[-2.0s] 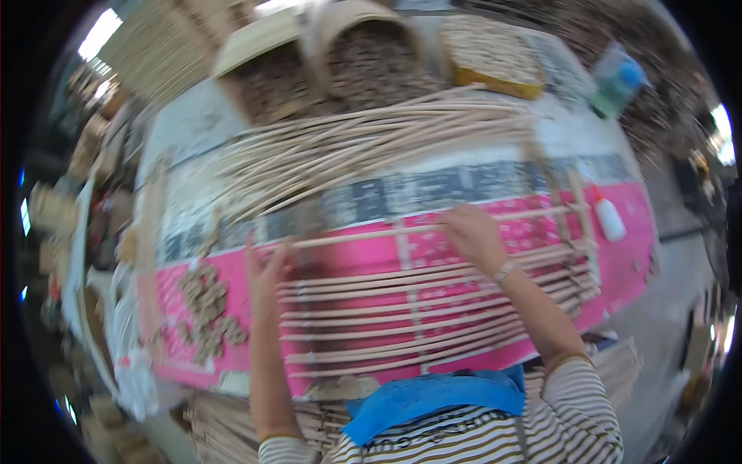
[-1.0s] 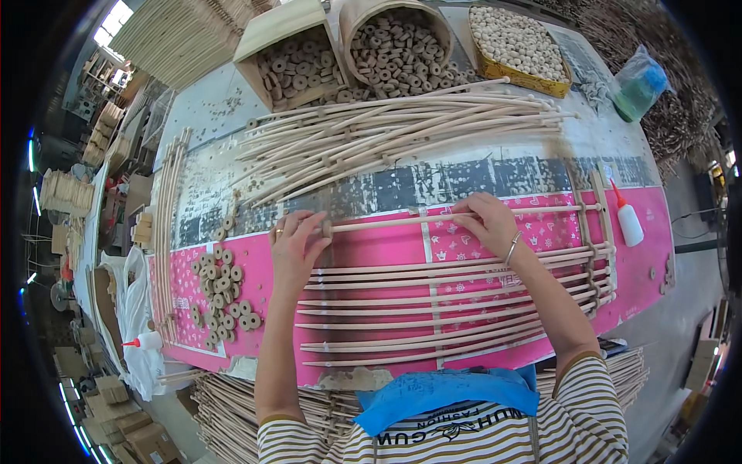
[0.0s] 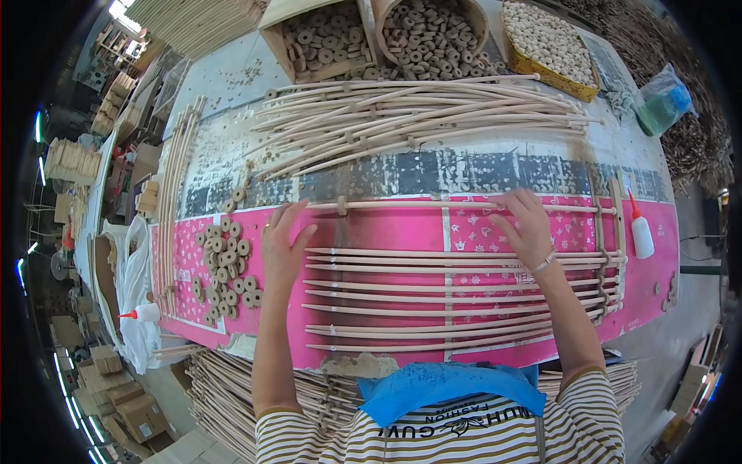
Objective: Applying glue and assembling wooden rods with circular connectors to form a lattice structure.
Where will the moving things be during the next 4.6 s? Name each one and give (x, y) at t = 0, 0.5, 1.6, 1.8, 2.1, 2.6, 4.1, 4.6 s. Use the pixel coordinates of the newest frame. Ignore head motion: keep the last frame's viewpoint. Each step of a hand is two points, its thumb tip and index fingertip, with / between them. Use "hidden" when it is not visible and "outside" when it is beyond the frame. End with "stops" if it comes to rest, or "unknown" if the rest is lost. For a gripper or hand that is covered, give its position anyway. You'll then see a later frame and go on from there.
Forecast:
long wooden rod: (448, 254) (448, 254) (449, 251) (451, 246) (449, 243) (448, 237) (447, 224) (447, 222)
brown ring connector: hidden hidden (291, 249) (293, 247) (291, 241) (310, 239) (339, 226) (342, 225)
left hand: (314, 230)/(307, 204) (247, 263)/(237, 244) (285, 246)/(294, 239) (284, 245)/(294, 238) (280, 242)/(291, 235) (304, 239)/(313, 234) (337, 239)/(335, 217) (308, 222)/(300, 203)
right hand: (490, 220)/(493, 209) (493, 265)/(495, 252) (496, 255)/(498, 248) (500, 252)/(501, 245) (497, 250)/(498, 243) (486, 244)/(490, 236) (482, 228)/(487, 222) (489, 228)/(494, 221)

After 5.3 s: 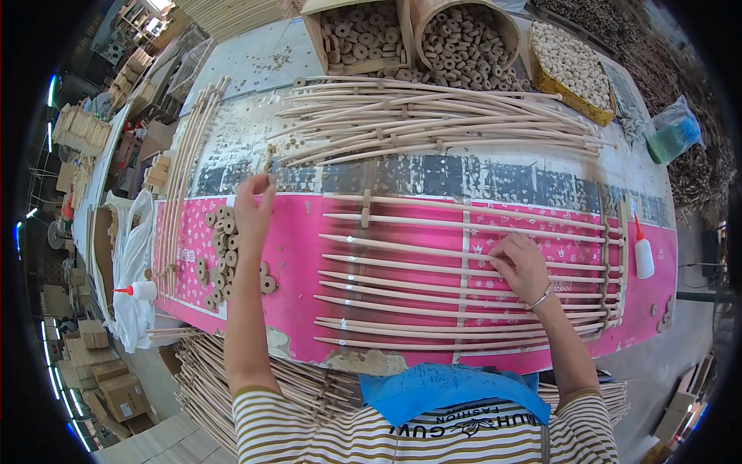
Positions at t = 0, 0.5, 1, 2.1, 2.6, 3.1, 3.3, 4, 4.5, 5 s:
brown ring connector: (261, 182) (314, 230) (349, 230) (359, 236) (365, 235) (363, 242) stops
brown ring connector: hidden hidden hidden hidden hidden hidden (247, 207) (312, 250) (342, 257) (353, 258)
left hand: (272, 189)/(269, 179) (308, 226)/(315, 220) (338, 231)/(319, 207) (348, 248)/(348, 224) (357, 247)/(357, 226) (255, 224)/(249, 203) (253, 216)/(248, 201) (303, 249)/(310, 237) (336, 256)/(304, 225) (349, 261)/(314, 226)
right hand: (495, 262)/(497, 255) (497, 256)/(499, 251) (497, 255)/(501, 249) (493, 250)/(497, 243) (491, 248)/(496, 241) (493, 276)/(497, 268) (490, 275)/(493, 265) (496, 271)/(496, 264) (493, 274)/(496, 266) (489, 272)/(496, 267)

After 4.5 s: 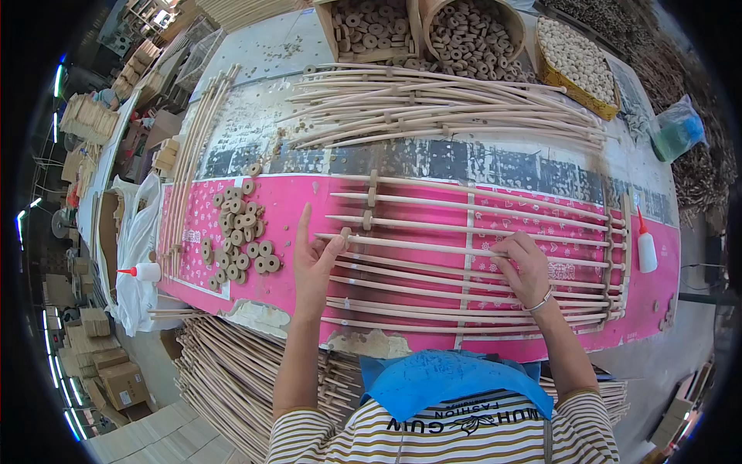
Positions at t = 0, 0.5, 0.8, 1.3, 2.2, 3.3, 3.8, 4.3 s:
long wooden rod: (468, 252) (468, 252) (467, 252) (449, 251) (465, 246) (457, 242) (450, 240) (459, 240)
brown ring connector: (345, 238) (357, 240) (357, 242) (327, 247) (353, 238) (338, 226) (348, 231) (352, 233)
white glue bottle with red nozzle: (646, 248) (646, 248) (646, 248) (646, 248) (646, 248) (647, 251) (483, 239) (415, 246)
left hand: (340, 236)/(310, 207) (353, 241)/(319, 208) (352, 243)/(322, 211) (326, 244)/(327, 224) (352, 237)/(328, 207) (327, 232)/(322, 210) (342, 231)/(338, 212) (347, 229)/(343, 212)
right hand: (495, 259)/(498, 250) (491, 257)/(498, 252) (489, 255)/(495, 251) (468, 255)/(473, 248) (486, 251)/(492, 247) (635, 250)/(648, 248) (489, 262)/(499, 215) (444, 257)/(430, 223)

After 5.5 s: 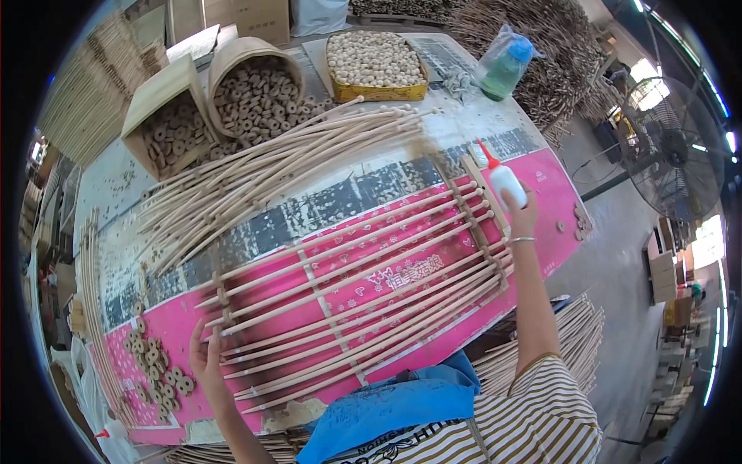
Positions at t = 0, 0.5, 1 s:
right hand: (499, 192)/(513, 181) (480, 198)/(486, 181) (385, 271)/(381, 262)

